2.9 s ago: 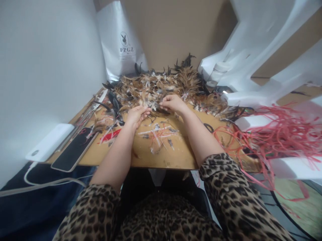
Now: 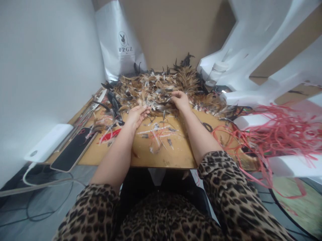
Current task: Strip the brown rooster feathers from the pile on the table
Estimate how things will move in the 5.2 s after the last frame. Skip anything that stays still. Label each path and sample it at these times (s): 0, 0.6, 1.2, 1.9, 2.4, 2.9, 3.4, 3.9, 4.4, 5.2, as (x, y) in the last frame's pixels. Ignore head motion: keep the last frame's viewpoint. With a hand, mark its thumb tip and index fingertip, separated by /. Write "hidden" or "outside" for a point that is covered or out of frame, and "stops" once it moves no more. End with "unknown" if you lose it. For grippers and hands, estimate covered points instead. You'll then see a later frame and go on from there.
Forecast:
dark brown rooster feather: hidden hidden (158, 105) (153, 101) (151, 100) (153, 101) hidden hidden hidden hidden
right hand: (172, 97)/(172, 94) (165, 107)/(165, 105) (162, 106)/(160, 106) (157, 108)/(156, 103) (151, 103)/(155, 105) (152, 104)/(157, 106) (153, 113)/(152, 112) (155, 112)/(153, 114) (156, 108)/(156, 109) (150, 103)/(152, 105)

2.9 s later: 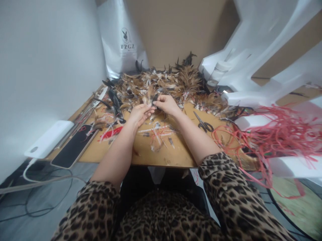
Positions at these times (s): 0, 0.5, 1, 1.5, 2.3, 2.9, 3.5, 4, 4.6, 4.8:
bunch of brown feathers: (149, 98) (142, 95) (143, 96) (150, 100) (148, 95) (149, 97) (146, 98) (147, 99) (149, 97) (146, 97)
right hand: (154, 103)/(159, 105) (155, 111)/(153, 111) (156, 111)/(155, 112) (158, 107)/(157, 108) (152, 101)/(154, 103) (152, 101)/(155, 104) (168, 105)/(169, 107) (171, 109)/(168, 108) (164, 110)/(162, 111) (165, 107)/(164, 105)

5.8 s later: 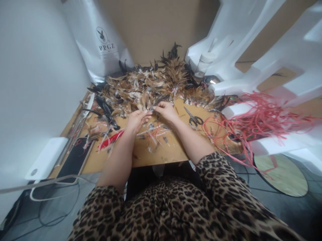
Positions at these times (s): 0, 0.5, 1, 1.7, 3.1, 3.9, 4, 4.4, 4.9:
bunch of brown feathers: (144, 103) (148, 105) (141, 102) (136, 101) (142, 102) (144, 104) (145, 104) (144, 104) (139, 102)
right hand: (153, 107)/(156, 110) (153, 111)/(155, 113) (169, 99)/(168, 100) (157, 112)/(157, 112) (152, 105)/(154, 109) (150, 109)/(152, 111) (150, 109)/(152, 112) (155, 105)/(156, 106) (160, 117)/(159, 116)

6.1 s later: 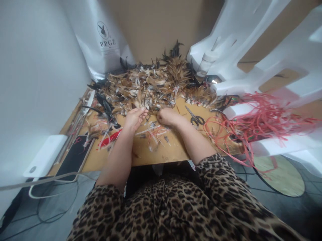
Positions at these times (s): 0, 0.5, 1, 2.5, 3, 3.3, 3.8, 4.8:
bunch of brown feathers: (139, 102) (143, 103) (148, 105) (147, 103) (145, 102) (143, 101) (143, 101) (136, 99)
dark brown rooster feather: hidden (157, 107) (156, 105) (153, 107) (152, 107) (151, 107) (151, 107) hidden
left hand: (145, 108)/(146, 110) (148, 111)/(147, 111) (151, 114)/(151, 113) (152, 113)/(152, 114) (150, 111)/(150, 112) (149, 110)/(148, 111) (148, 109)/(148, 110) (141, 106)/(142, 106)
right hand: (160, 119)/(161, 120) (162, 106)/(161, 108) (162, 102)/(160, 104) (151, 109)/(153, 111) (151, 108)/(152, 110) (149, 111)/(151, 111) (152, 111)/(154, 111) (153, 117)/(151, 116)

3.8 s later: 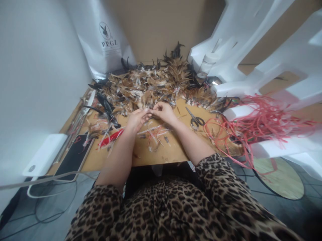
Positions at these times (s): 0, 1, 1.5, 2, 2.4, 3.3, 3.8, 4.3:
bunch of brown feathers: (144, 102) (136, 99) (137, 99) (137, 100) (137, 99) (137, 99) (137, 99) (141, 102)
left hand: (148, 109)/(148, 110) (141, 106)/(142, 106) (143, 106)/(144, 107) (144, 107)/(144, 108) (143, 107)/(144, 107) (142, 106)/(143, 107) (143, 107)/(143, 108) (146, 110)/(146, 110)
right hand: (152, 111)/(154, 111) (153, 118)/(151, 117) (154, 114)/(154, 115) (157, 119)/(155, 120) (156, 110)/(157, 110) (164, 108)/(163, 105) (158, 114)/(156, 112) (156, 107)/(154, 107)

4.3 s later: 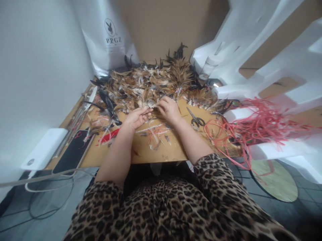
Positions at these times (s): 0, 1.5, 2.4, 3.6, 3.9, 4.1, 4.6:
bunch of brown feathers: (144, 100) (148, 100) (146, 99) (148, 101) (144, 98) (139, 95) (145, 97)
dark brown rooster feather: hidden hidden hidden hidden hidden (160, 106) (154, 105)
right hand: (158, 106)/(156, 106) (153, 106)/(155, 108) (166, 103)/(166, 105) (156, 109)/(153, 108) (161, 103)/(161, 103) (162, 102)/(162, 103) (154, 106)/(154, 108)

